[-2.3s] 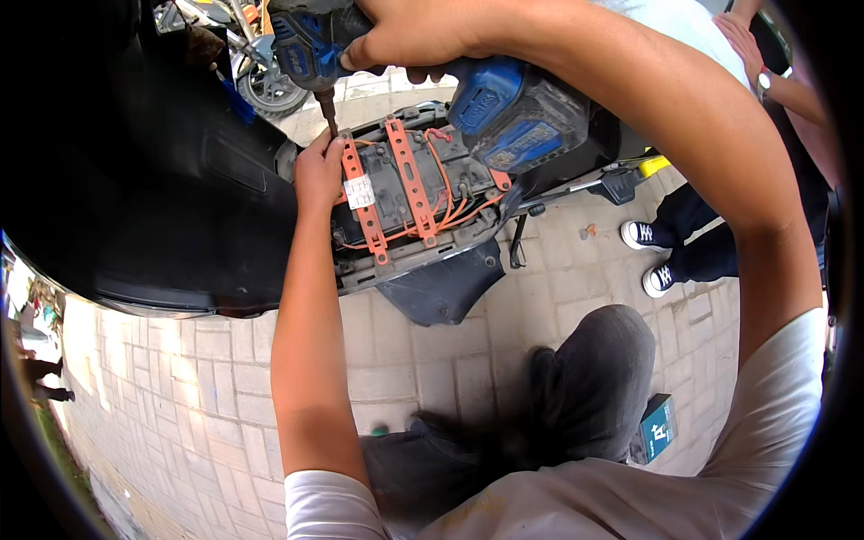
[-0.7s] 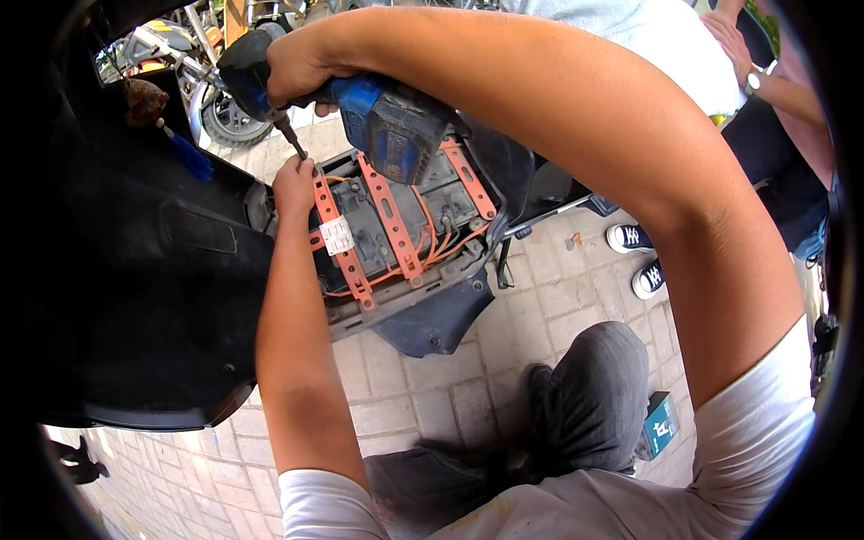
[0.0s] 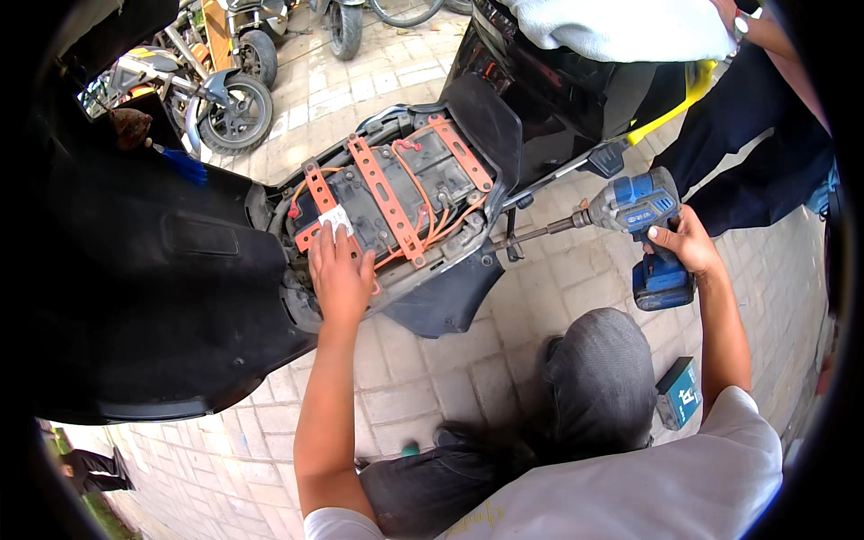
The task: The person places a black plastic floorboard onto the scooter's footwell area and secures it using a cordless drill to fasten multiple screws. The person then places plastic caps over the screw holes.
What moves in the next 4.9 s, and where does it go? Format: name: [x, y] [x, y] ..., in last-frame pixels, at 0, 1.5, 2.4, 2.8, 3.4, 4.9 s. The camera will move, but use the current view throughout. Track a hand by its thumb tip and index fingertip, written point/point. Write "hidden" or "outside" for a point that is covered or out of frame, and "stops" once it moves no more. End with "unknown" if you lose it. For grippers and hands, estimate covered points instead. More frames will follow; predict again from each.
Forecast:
blue cordless drill: [641, 216] [635, 288] [623, 297] stops
black plastic floorboard: [445, 297] [445, 297] [445, 297] [445, 297] [445, 297] [444, 327]
left hand: [372, 251]/[342, 228] [292, 203]/[291, 205] [313, 217]/[307, 215] [396, 443]/[381, 440] [372, 469]/[335, 483] [423, 380]/[410, 353]
right hand: [647, 232]/[643, 220] [606, 301]/[605, 296] [561, 283]/[558, 279] [553, 266]/[548, 263] [520, 268]/[521, 260] [504, 282]/[508, 286]

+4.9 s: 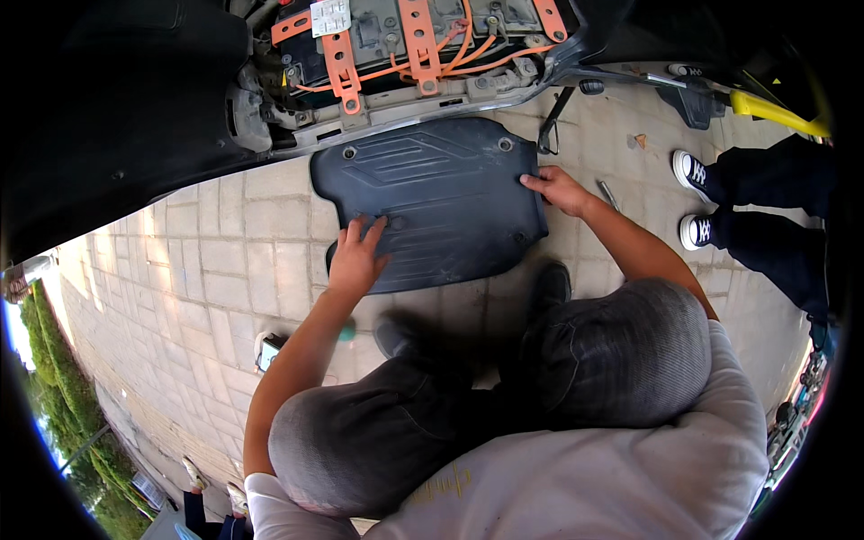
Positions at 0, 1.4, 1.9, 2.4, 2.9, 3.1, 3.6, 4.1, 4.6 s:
black plastic floorboard: [429, 202] [426, 209] [425, 208] [426, 207] [425, 206] [425, 209] [425, 210] [433, 211] [433, 240]
left hand: [383, 257]/[379, 220] [446, 325]/[452, 297] [336, 243]/[326, 239] [333, 263]/[356, 257] [347, 280]/[360, 266] [350, 284]/[364, 273] [346, 275]/[362, 265] [349, 278]/[367, 272] [285, 193]/[331, 185]
right hand: [520, 179]/[522, 186] [525, 242]/[525, 239] [522, 245]/[522, 239] [531, 244]/[531, 239] [526, 234]/[537, 227] [538, 206]/[551, 196] [527, 213]/[532, 208] [534, 193]/[530, 195] [559, 227]/[551, 228]

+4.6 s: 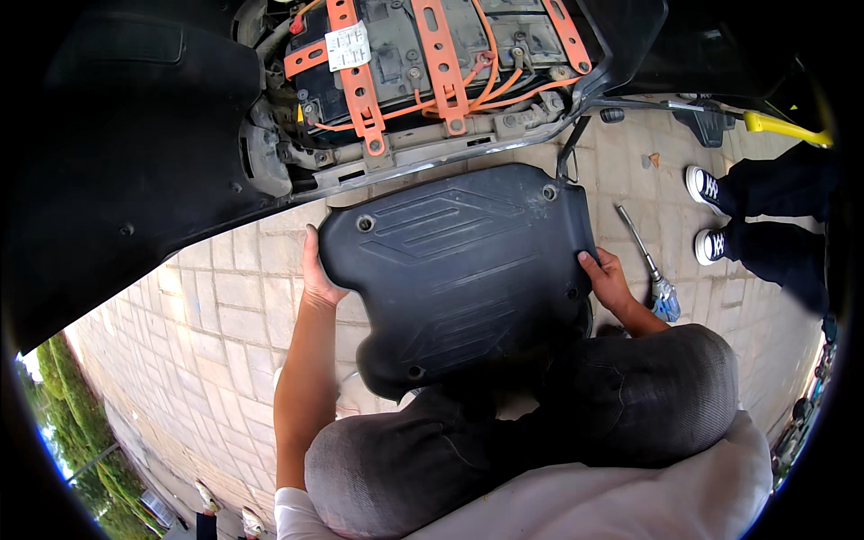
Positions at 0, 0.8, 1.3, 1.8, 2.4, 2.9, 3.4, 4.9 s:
black plastic floorboard: [456, 273] [443, 280] [446, 281] [447, 281] [411, 301] [426, 265] [454, 263] [494, 274]
left hand: [303, 229]/[351, 219] [327, 283]/[335, 281] [326, 285]/[334, 282] [327, 283]/[336, 281] [306, 311]/[316, 306] [317, 274]/[325, 272] [327, 305]/[324, 290] [350, 334]/[344, 316]
right hand: [580, 253]/[572, 254] [568, 222]/[545, 228] [544, 200]/[521, 209] [547, 202]/[527, 198] [468, 148]/[462, 140] [541, 207]/[545, 210] [583, 252]/[594, 254] [621, 242]/[624, 235]

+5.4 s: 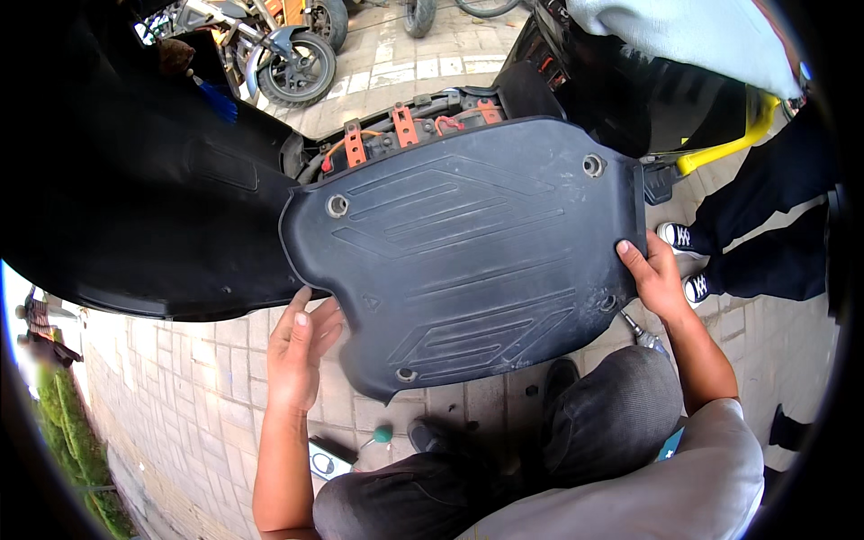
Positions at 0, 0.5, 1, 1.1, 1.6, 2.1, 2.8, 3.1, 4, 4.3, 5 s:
black plastic floorboard: [466, 256] [431, 166] [411, 168] [412, 168] [413, 172] [407, 192] [416, 183] [416, 172] [406, 191] [419, 190] [414, 192]
left hand: [307, 314]/[313, 298] [346, 314]/[354, 309] [332, 298]/[335, 288] [333, 299]/[334, 290] [335, 279]/[311, 280] [336, 278]/[314, 276] [339, 284]/[320, 281] [334, 283]/[326, 281] [342, 295]/[320, 292] [345, 302]/[327, 297] [387, 288]/[389, 275]
right hand: [620, 241]/[611, 238] [554, 96]/[549, 110] [504, 85]/[503, 96] [505, 93]/[508, 102] [502, 107]/[520, 103] [312, 111]/[310, 94] [298, 135]/[296, 120] [277, 158]/[280, 152] [314, 50]/[303, 63] [331, 81]/[311, 84] [310, 65]/[334, 26]

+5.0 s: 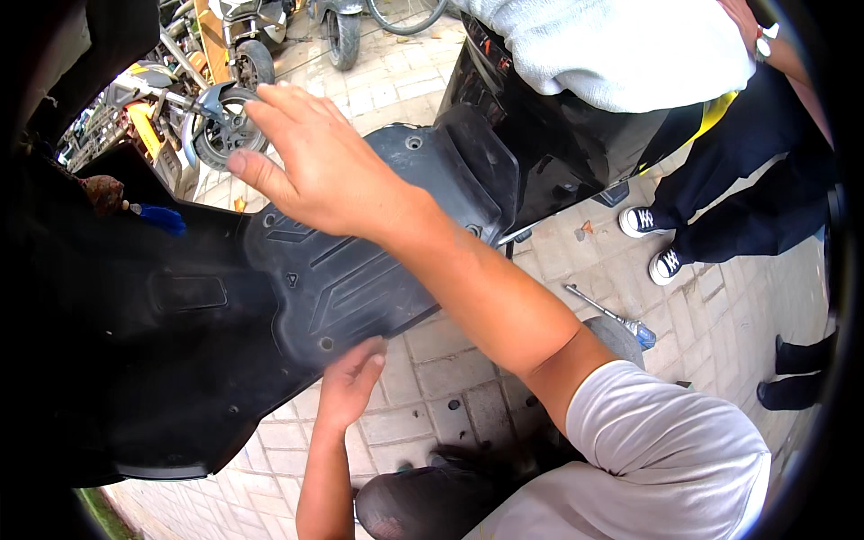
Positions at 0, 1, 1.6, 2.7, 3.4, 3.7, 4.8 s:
black plastic floorboard: [378, 256] [370, 243] [366, 247] [371, 234] [357, 234] [366, 249] [373, 243]
left hand: [376, 358]/[374, 342] [352, 224]/[323, 207] [297, 170]/[283, 162] [313, 149]/[304, 162] [330, 214]/[302, 202] [338, 248]/[301, 238] [295, 211]/[261, 213]
right hand: [246, 180]/[260, 119] [355, 190]/[372, 143] [363, 196]/[378, 151] [487, 198]/[482, 180] [411, 187]/[410, 171] [312, 199]/[327, 185] [361, 137]/[383, 132]

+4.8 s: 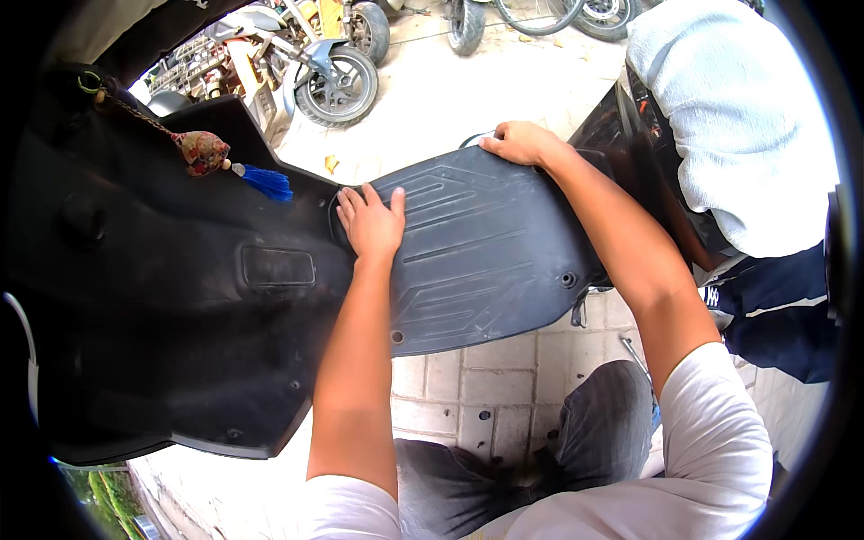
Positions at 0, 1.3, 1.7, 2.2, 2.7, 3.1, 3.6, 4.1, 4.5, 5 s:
left hand: [397, 196]/[360, 188] [419, 215]/[384, 197] [420, 224]/[390, 199] [467, 237]/[442, 202] [471, 168]/[447, 165] [474, 166]/[447, 174] [474, 162]/[447, 166] [469, 323]/[448, 285] [460, 334]/[429, 283] [472, 330]/[466, 278]
right hand: [481, 143]/[502, 141] [450, 177]/[465, 143] [491, 199]/[520, 157] [462, 30]/[484, 13] [476, 156]/[488, 157] [504, 261]/[519, 209] [490, 251]/[505, 194] [491, 250]/[504, 202] [501, 261]/[516, 206] [484, 289]/[495, 233]

